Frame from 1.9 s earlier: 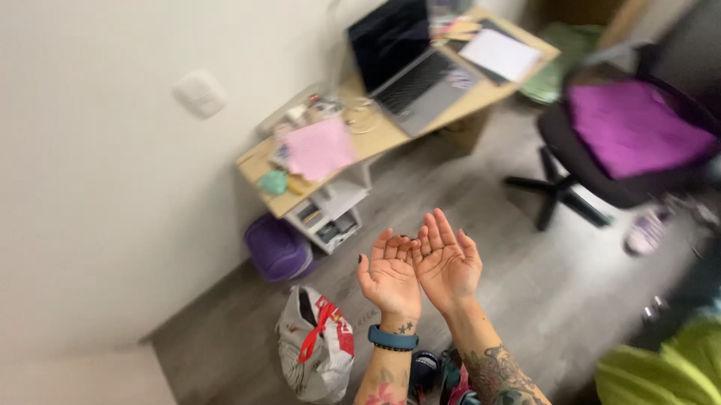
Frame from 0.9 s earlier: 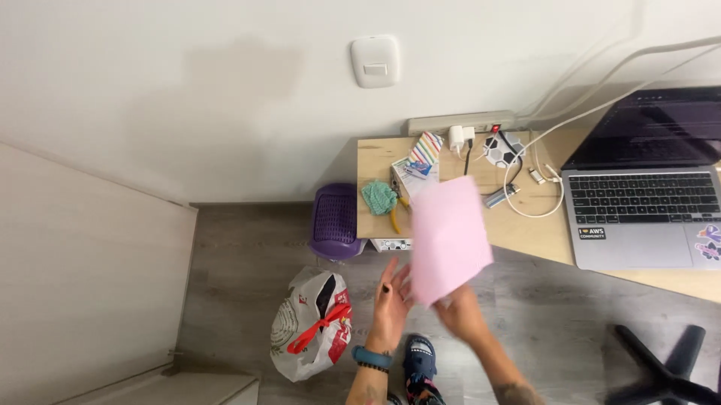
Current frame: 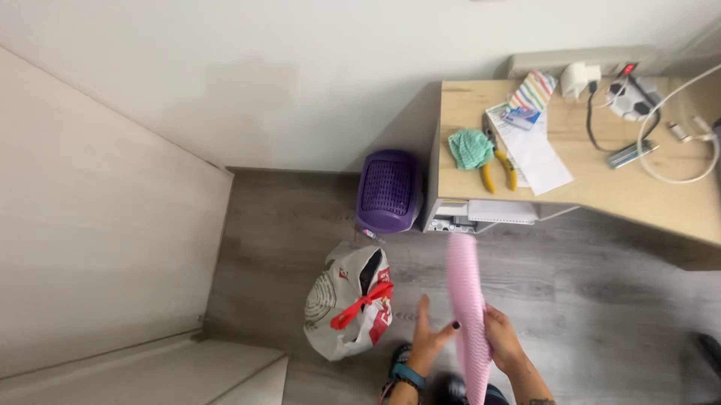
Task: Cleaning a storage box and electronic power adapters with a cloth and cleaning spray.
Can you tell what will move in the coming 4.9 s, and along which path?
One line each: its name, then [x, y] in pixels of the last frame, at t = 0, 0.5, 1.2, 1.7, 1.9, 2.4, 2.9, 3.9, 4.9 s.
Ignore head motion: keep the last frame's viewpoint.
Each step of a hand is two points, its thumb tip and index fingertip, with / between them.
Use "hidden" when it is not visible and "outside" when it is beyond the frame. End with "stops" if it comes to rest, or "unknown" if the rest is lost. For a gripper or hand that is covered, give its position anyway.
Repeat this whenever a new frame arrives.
pink zigzag cleaning cloth: [469, 315] [446, 280] [479, 283] [498, 288] [507, 273] [503, 271] [528, 299] [507, 323] [497, 314]
small clear spray bottle: [371, 235] [371, 235] [369, 240] [440, 260] [491, 266] [545, 279] [577, 308] [543, 313] [527, 341]
left hand: [456, 325]/[424, 297] [406, 258]/[402, 249] [367, 235]/[357, 228] [437, 251]/[440, 235] [484, 248]/[494, 235] [495, 267]/[501, 240] [513, 293]/[520, 265] [507, 318]/[491, 312] [499, 307]/[481, 300]
right hand: [480, 312]/[468, 307] [467, 272]/[458, 263] [494, 286]/[488, 275] [504, 284]/[510, 260] [508, 277]/[512, 253] [537, 279]/[540, 261] [558, 305]/[572, 282] [534, 300]/[547, 281] [504, 314]/[515, 318]

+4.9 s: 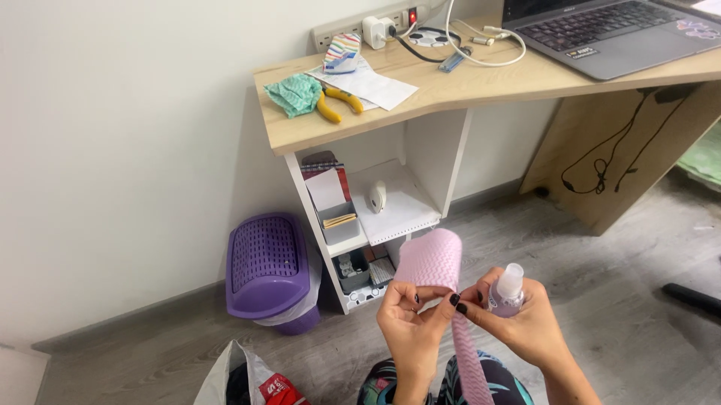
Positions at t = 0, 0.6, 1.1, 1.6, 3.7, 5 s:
pink zigzag cleaning cloth: [442, 281] [444, 292] [436, 327] [438, 358] [491, 178] outside
small clear spray bottle: [507, 292] [503, 291] [498, 283] [472, 296] [474, 57] [474, 57]
left hand: [449, 295]/[421, 300] [443, 298]/[415, 302] [426, 313]/[429, 304] [426, 320]/[430, 323] unknown
right hand: [464, 307]/[481, 305] [462, 307]/[478, 301] [466, 296]/[475, 291] [442, 312]/[455, 309] [616, 143]/[516, 189] outside

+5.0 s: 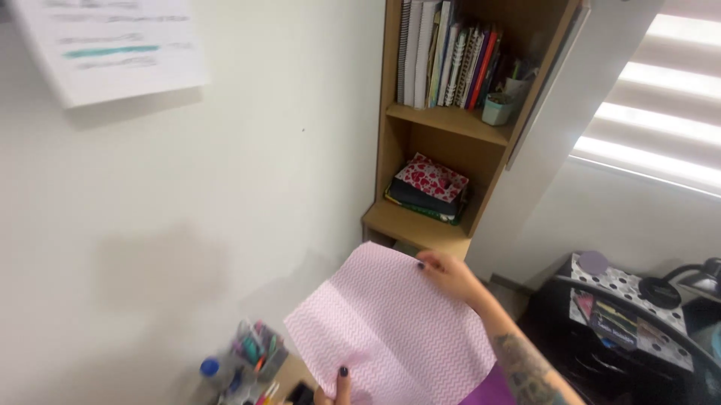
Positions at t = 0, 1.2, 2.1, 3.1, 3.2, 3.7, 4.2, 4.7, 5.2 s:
pink zigzag cleaning cloth: [394, 326] [332, 334] outside outside outside outside outside outside outside

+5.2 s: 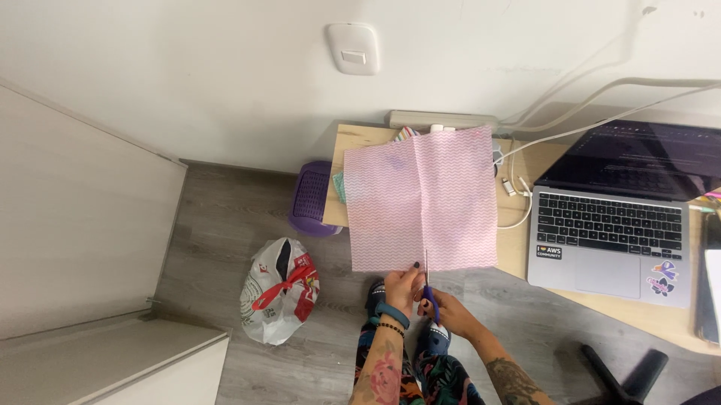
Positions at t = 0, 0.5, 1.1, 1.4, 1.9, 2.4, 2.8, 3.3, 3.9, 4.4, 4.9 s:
pink zigzag cleaning cloth: [420, 202] [421, 205] [424, 214] [422, 217] [425, 218] [428, 215] [429, 218] [432, 223] [425, 224] [578, 257] outside
cut half of pink zigzag cloth: hidden hidden hidden hidden hidden hidden hidden hidden [481, 234] [641, 274] outside
purple-handled scissors: [429, 289] [428, 293] [435, 289] [434, 288] [439, 282] [444, 271] [451, 243] [470, 204] [507, 163] [683, 309] outside
left hand: [415, 267]/[416, 275] [416, 263]/[423, 272] [425, 269]/[432, 273] [423, 272]/[427, 271] [427, 273]/[427, 279] [424, 280]/[426, 279] [434, 286]/[432, 278] [442, 298]/[438, 282] [430, 289]/[427, 288] [614, 330]/[617, 312] outside
right hand: [419, 301]/[416, 302] [416, 304]/[421, 309] [430, 298]/[422, 302] [425, 301]/[424, 304] [429, 289]/[423, 296] [436, 272]/[428, 288] [446, 245]/[438, 263] [466, 203]/[454, 222] [488, 176]/[488, 173] [632, 318]/[635, 284] outside

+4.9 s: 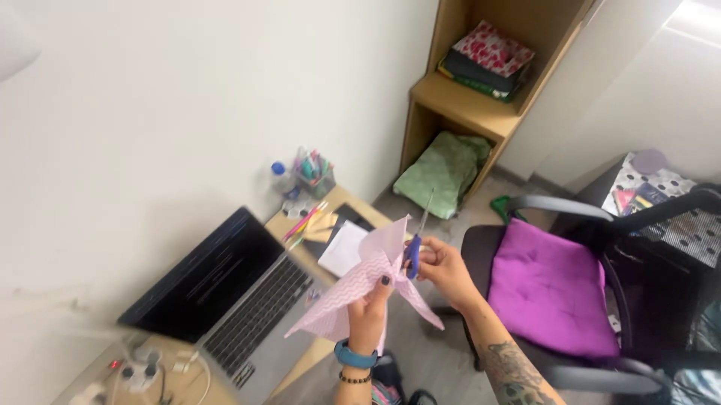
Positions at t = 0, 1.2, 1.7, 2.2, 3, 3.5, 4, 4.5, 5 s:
pink zigzag cleaning cloth: [351, 290] [491, 14] [456, 19] [429, 38] [399, 140] [357, 242] outside outside outside
cut half of pink zigzag cloth: [415, 295] [536, 29] [510, 29] [475, 60] [490, 115] hidden hidden hidden hidden
left hand: [387, 280]/[391, 271] [526, 4]/[527, 9] [491, 12]/[491, 9] [461, 41]/[461, 36] [441, 155]/[441, 155] [430, 251]/[402, 244] outside outside outside
right hand: [410, 262]/[406, 246] outside outside [515, 50]/outside [468, 129]/[473, 114] [351, 215]/[332, 220] outside outside outside

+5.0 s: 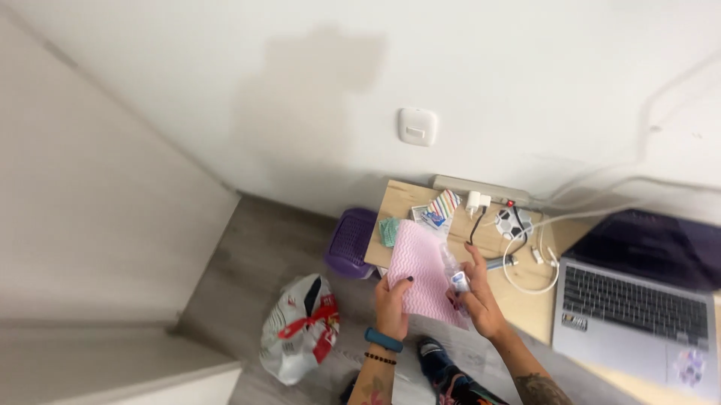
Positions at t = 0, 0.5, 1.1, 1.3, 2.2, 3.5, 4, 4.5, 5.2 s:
pink zigzag cleaning cloth: [426, 273] [378, 300] [365, 356] [364, 358] [359, 376] [411, 311] [406, 312] [411, 322] [416, 324]
small clear spray bottle: [456, 277] [410, 335] [405, 371] [409, 371] [419, 388] [452, 310] [490, 255] [512, 230] hidden
left hand: [408, 281]/[410, 269] [356, 306]/[365, 280] [336, 341]/[357, 317] [334, 344]/[361, 322] [328, 359]/[357, 330] [384, 302]/[400, 291] [378, 300]/[394, 295] [389, 309]/[401, 308] [399, 283]/[399, 271]
right hand: [464, 298]/[469, 246] [408, 341]/[416, 302] [380, 385]/[404, 356] [388, 391]/[405, 362] [395, 404]/[405, 384] [442, 319]/[446, 298] [465, 262]/[491, 250] [440, 322]/[440, 307] [424, 324]/[424, 318]

